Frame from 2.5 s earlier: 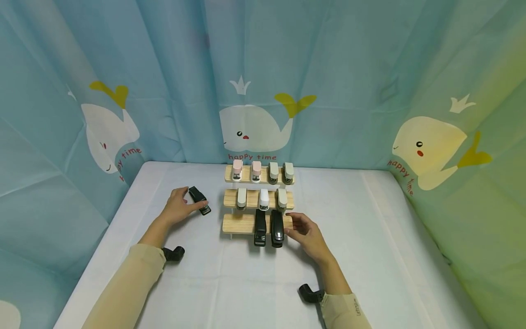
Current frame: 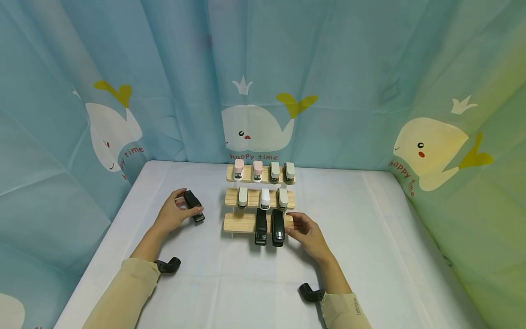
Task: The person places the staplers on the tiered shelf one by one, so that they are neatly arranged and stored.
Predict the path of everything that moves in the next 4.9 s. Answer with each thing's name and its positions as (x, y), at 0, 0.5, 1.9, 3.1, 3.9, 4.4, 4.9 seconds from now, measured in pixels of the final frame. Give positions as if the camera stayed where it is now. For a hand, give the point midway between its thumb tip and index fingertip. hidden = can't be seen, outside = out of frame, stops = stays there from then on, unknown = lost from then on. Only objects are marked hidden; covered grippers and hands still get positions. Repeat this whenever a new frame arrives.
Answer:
black stapler: (194, 206) (198, 208) (215, 220) (229, 231) (239, 233) (241, 232) (242, 229)
left hand: (203, 197) (208, 200) (228, 214) (244, 225) (252, 228) stops

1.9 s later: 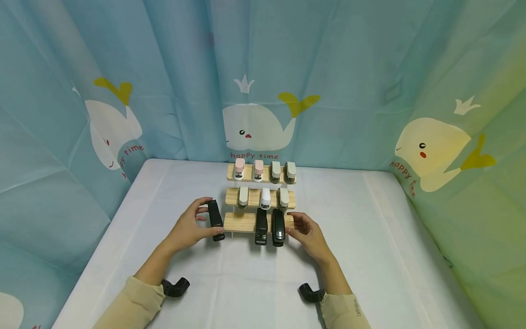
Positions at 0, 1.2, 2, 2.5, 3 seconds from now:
black stapler: (215, 219) (229, 230) (239, 233) (242, 232) (242, 229)
left hand: (228, 214) (244, 225) (253, 227) stops

